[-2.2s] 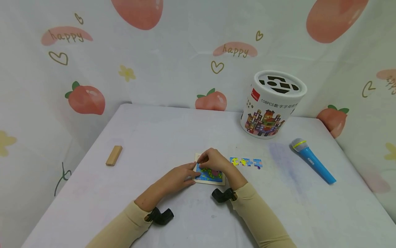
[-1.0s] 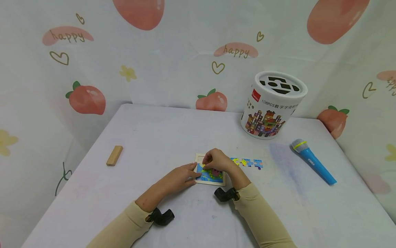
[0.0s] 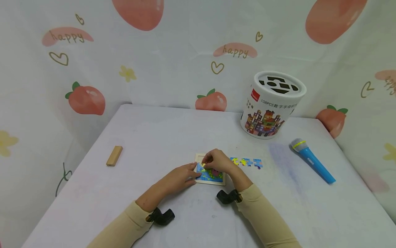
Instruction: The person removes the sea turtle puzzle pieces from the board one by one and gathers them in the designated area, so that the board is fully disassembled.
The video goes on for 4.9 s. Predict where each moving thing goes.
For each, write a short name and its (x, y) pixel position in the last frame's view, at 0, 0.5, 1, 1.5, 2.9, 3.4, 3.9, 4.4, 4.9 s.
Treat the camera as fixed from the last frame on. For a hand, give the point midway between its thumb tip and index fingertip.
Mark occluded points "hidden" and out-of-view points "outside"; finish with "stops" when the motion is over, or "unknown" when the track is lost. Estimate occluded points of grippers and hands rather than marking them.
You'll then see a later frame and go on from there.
blue and yellow puzzle piece: (201, 167) (201, 167) (201, 166) (202, 166) (220, 166) (228, 171) (233, 175) stops
right hand: (201, 167) (201, 166) (201, 165) (202, 166) (221, 166) (227, 170) (234, 172) (236, 174) (236, 174)

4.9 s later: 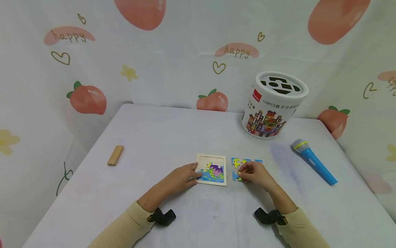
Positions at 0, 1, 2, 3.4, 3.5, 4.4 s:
right hand: (238, 175) (238, 176) (236, 172) (211, 167) (209, 167) (206, 166)

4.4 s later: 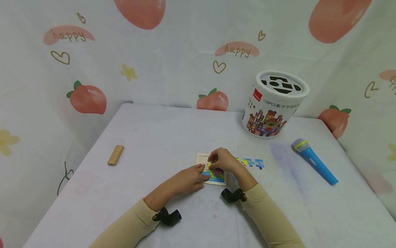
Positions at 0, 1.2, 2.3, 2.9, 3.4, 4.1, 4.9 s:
green and yellow puzzle piece: (211, 169) (211, 169) (211, 169) (216, 170) (221, 172) (233, 178) (243, 178)
right hand: (207, 166) (208, 166) (210, 164) (215, 165) (220, 166) (233, 173) (244, 174)

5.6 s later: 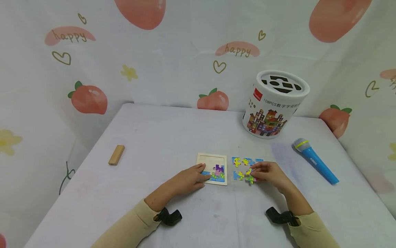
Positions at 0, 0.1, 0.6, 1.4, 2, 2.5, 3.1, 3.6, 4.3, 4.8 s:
right hand: (250, 172) (250, 172) (250, 173) (250, 174) (250, 174) (249, 171) (237, 166) (224, 166) (216, 167) (215, 169)

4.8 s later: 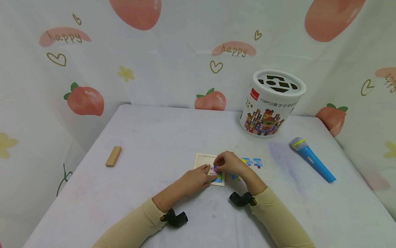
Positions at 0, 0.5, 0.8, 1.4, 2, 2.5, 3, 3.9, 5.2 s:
purple puzzle piece: (217, 169) (216, 169) (216, 169) (216, 169) (220, 168) (224, 169) (236, 169) (252, 172) (261, 178)
right hand: (213, 169) (213, 169) (214, 169) (215, 167) (219, 165) (224, 166) (236, 167) (253, 170) (263, 176)

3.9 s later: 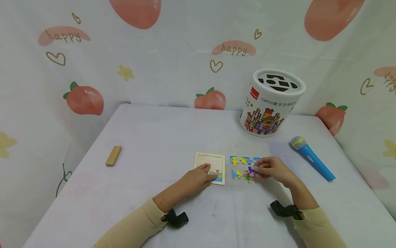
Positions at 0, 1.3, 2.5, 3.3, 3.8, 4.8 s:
purple puzzle piece: (252, 171) (261, 177) stops
right hand: (253, 169) (263, 175) (263, 177) (262, 179) (260, 172) (217, 168)

